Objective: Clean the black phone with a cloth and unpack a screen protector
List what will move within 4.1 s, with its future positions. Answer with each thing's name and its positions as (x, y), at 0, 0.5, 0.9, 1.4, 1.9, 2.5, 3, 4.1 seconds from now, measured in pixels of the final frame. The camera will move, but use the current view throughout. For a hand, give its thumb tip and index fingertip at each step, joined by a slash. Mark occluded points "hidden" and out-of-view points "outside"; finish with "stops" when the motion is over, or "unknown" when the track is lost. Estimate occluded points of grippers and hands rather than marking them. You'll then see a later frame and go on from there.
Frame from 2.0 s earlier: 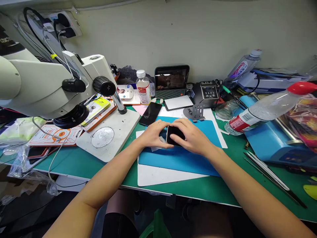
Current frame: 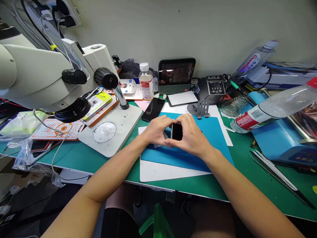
black smartphone: (178, 132) (178, 132) (178, 132) (179, 132) (179, 131) (180, 131) (184, 133) (187, 155)
clear glass screen protector: hidden hidden hidden hidden hidden hidden (184, 130) (200, 131)
left hand: (178, 147)/(177, 125) (178, 147)/(178, 125) (178, 146)/(179, 123) (175, 143)/(178, 126) (173, 142)/(179, 124) (173, 140)/(178, 125) (178, 143)/(177, 125) (161, 142)/(161, 133)
right hand: (165, 139)/(174, 125) (166, 138)/(174, 125) (166, 139)/(175, 125) (167, 137)/(176, 126) (169, 136)/(176, 125) (170, 134)/(176, 125) (175, 132)/(181, 121) (221, 128)/(226, 119)

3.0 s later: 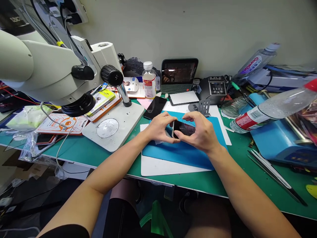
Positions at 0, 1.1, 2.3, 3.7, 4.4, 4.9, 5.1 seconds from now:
black smartphone: (185, 130) (188, 151) stops
white cleaning cloth: hidden (161, 136) (170, 148) (181, 141) (188, 140) (191, 140) (191, 140)
clear glass screen protector: (185, 128) (201, 129) stops
left hand: (179, 140)/(179, 123) (162, 139)/(162, 130) (187, 171)/(180, 147) (184, 134)/(188, 133) (187, 139)/(184, 140) (187, 138)/(186, 138) (185, 138)/(182, 138)
right hand: (176, 129)/(183, 119) (220, 127)/(226, 118) (216, 128)/(218, 122) (190, 145)/(183, 140) (194, 142)/(187, 141) (196, 142)/(191, 140) (195, 141)/(190, 141)

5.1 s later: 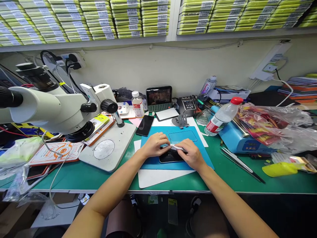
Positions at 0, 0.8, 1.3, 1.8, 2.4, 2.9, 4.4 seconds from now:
white cleaning cloth: (175, 147) (166, 154) (165, 149) (171, 156) (178, 154) (183, 152) (188, 157)
left hand: (170, 146)/(169, 147) (157, 140)/(158, 142) stops
right hand: (178, 147)/(174, 148) (153, 175)/(155, 150) (150, 170)/(156, 148) (153, 170)/(161, 150) (162, 168)/(168, 148) (168, 167)/(175, 147) (175, 169)/(181, 149)

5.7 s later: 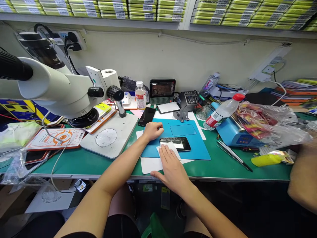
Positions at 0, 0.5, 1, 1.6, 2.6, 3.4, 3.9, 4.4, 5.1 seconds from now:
black smartphone: (176, 144) (176, 144) (176, 144) (176, 144) (179, 156) (181, 151) (181, 151) (183, 151) (184, 149)
white cleaning cloth: (168, 149) (178, 141) (190, 150) (173, 141) (187, 149) (171, 145) (172, 149) (173, 146) (172, 146)
left hand: (160, 129)/(161, 131) (159, 128)/(160, 131) (160, 128)/(161, 131) (160, 129)/(161, 131) (165, 153)/(163, 133) (158, 148)/(163, 134) (155, 143)/(160, 133) (155, 143)/(161, 138) (157, 145)/(162, 140)
right hand: (151, 171)/(159, 148) (163, 148)/(169, 137) (178, 163)/(184, 147) (159, 152)/(165, 137) (173, 157)/(176, 143) (154, 160)/(160, 141) (154, 164)/(160, 145) (154, 161)/(160, 142) (156, 159)/(161, 141)

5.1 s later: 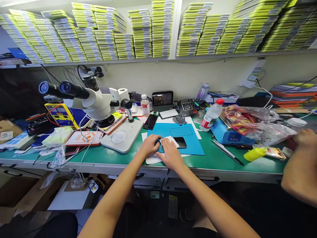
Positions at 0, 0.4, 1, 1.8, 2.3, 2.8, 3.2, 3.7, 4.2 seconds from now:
black smartphone: (178, 142) (176, 142) (177, 142) (171, 142) (172, 142) (177, 142) (174, 143) stops
white cleaning cloth: (170, 142) (169, 141) (171, 142) (183, 140) (187, 146) (169, 142) (167, 135) (162, 126) (163, 130)
left hand: (158, 142)/(162, 138) (161, 146)/(164, 137) (159, 145)/(163, 137) (165, 147)/(163, 136) (164, 147)/(163, 137) (159, 139)/(162, 137) (167, 136)/(167, 131) (161, 125)/(162, 125) (168, 130)/(169, 126)
right hand: (156, 152)/(162, 139) (154, 154)/(161, 139) (157, 154)/(162, 140) (171, 146)/(175, 137) (172, 161)/(177, 145) (156, 154)/(157, 141) (168, 134)/(163, 135) (181, 134)/(178, 122) (182, 135)/(177, 126)

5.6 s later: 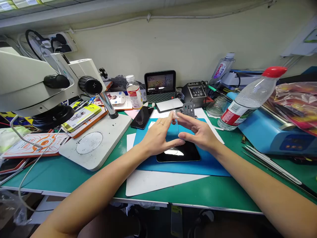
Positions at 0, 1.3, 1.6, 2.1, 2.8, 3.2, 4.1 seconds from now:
clear glass screen protector: (176, 128) (179, 138) (180, 141) (177, 146) (179, 150) stops
left hand: (184, 141)/(177, 111) (174, 150)/(179, 130) (174, 153)/(178, 135) (160, 138)/(164, 136) (172, 166)/(175, 143) (171, 163)/(172, 147) (171, 163)/(174, 148)
right hand: (179, 135)/(176, 112) (195, 149)/(188, 134) (195, 155)/(188, 139) (195, 158)/(186, 145) (194, 163)/(180, 136) (194, 165)/(179, 136) (198, 163)/(183, 137)

